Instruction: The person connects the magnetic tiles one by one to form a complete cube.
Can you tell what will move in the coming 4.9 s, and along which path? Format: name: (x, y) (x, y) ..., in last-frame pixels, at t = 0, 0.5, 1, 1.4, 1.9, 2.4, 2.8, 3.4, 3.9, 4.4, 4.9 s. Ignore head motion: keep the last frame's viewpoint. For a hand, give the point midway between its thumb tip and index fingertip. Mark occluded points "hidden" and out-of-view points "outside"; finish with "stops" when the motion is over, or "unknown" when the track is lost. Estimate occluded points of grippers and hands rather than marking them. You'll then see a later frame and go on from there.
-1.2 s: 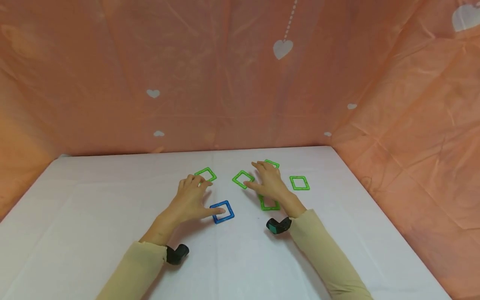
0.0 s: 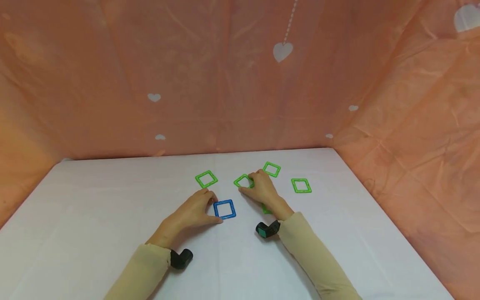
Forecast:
blue square magnetic tile: (224, 209) (226, 204) (226, 199) (227, 200) (227, 199) (228, 199) stops
green square magnetic tile: (245, 182) (245, 182) (244, 181) (241, 184) (240, 188) (240, 192) (240, 193) (238, 191) (239, 190) stops
left hand: (217, 213) (218, 207) (219, 200) (219, 200) (218, 200) (219, 200) (219, 200) (219, 200) (218, 202) stops
right hand: (241, 184) (243, 184) (241, 181) (238, 184) (237, 188) (237, 192) (237, 193) (237, 187) (239, 185) (240, 184) (240, 181)

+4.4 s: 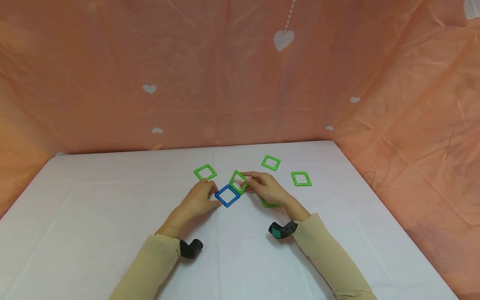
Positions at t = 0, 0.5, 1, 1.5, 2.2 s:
left hand: (215, 199) (218, 200) (221, 193) (223, 186) (227, 186)

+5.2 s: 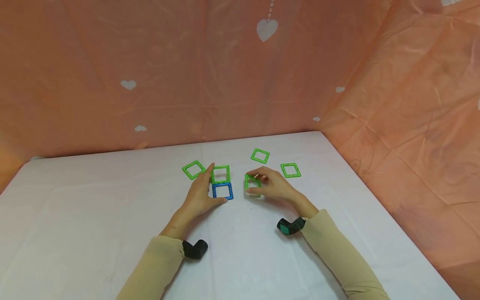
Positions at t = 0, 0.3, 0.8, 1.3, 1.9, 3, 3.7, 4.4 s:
green square magnetic tile: (253, 186) (249, 185) (246, 184) (242, 183) (239, 183) (236, 185) stops
right hand: (245, 184) (242, 182) (240, 180) (237, 178) (237, 178) (233, 180) stops

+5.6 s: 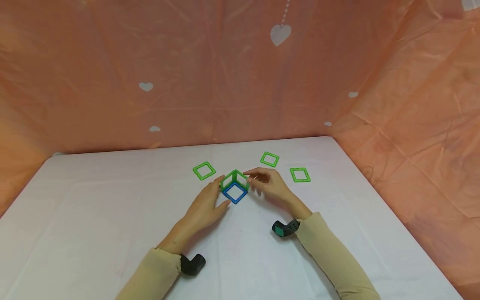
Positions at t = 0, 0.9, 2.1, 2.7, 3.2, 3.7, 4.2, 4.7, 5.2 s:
left hand: (224, 189) (223, 189) (225, 185) (227, 178) stops
right hand: (243, 178) (243, 176) (243, 174) (247, 172) (252, 170) (258, 167) (261, 164) (264, 160) (266, 157)

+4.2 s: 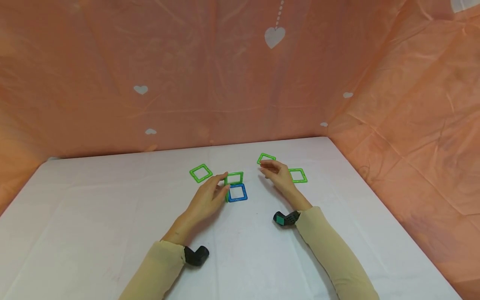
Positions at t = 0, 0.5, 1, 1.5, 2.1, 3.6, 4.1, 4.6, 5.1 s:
right hand: (258, 166) (261, 161) (263, 159) (262, 156) (260, 156) (260, 161) stops

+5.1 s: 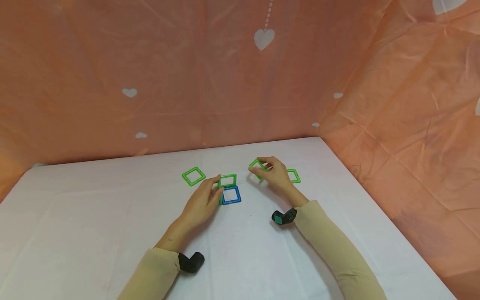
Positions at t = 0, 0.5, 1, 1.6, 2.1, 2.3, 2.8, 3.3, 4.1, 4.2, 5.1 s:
green square magnetic tile: (258, 169) (253, 172) (249, 175) (245, 181) (246, 184) (245, 185) (243, 186) stops
right hand: (251, 164) (248, 166) (244, 171) (241, 176) (242, 179) (242, 181) (240, 182) stops

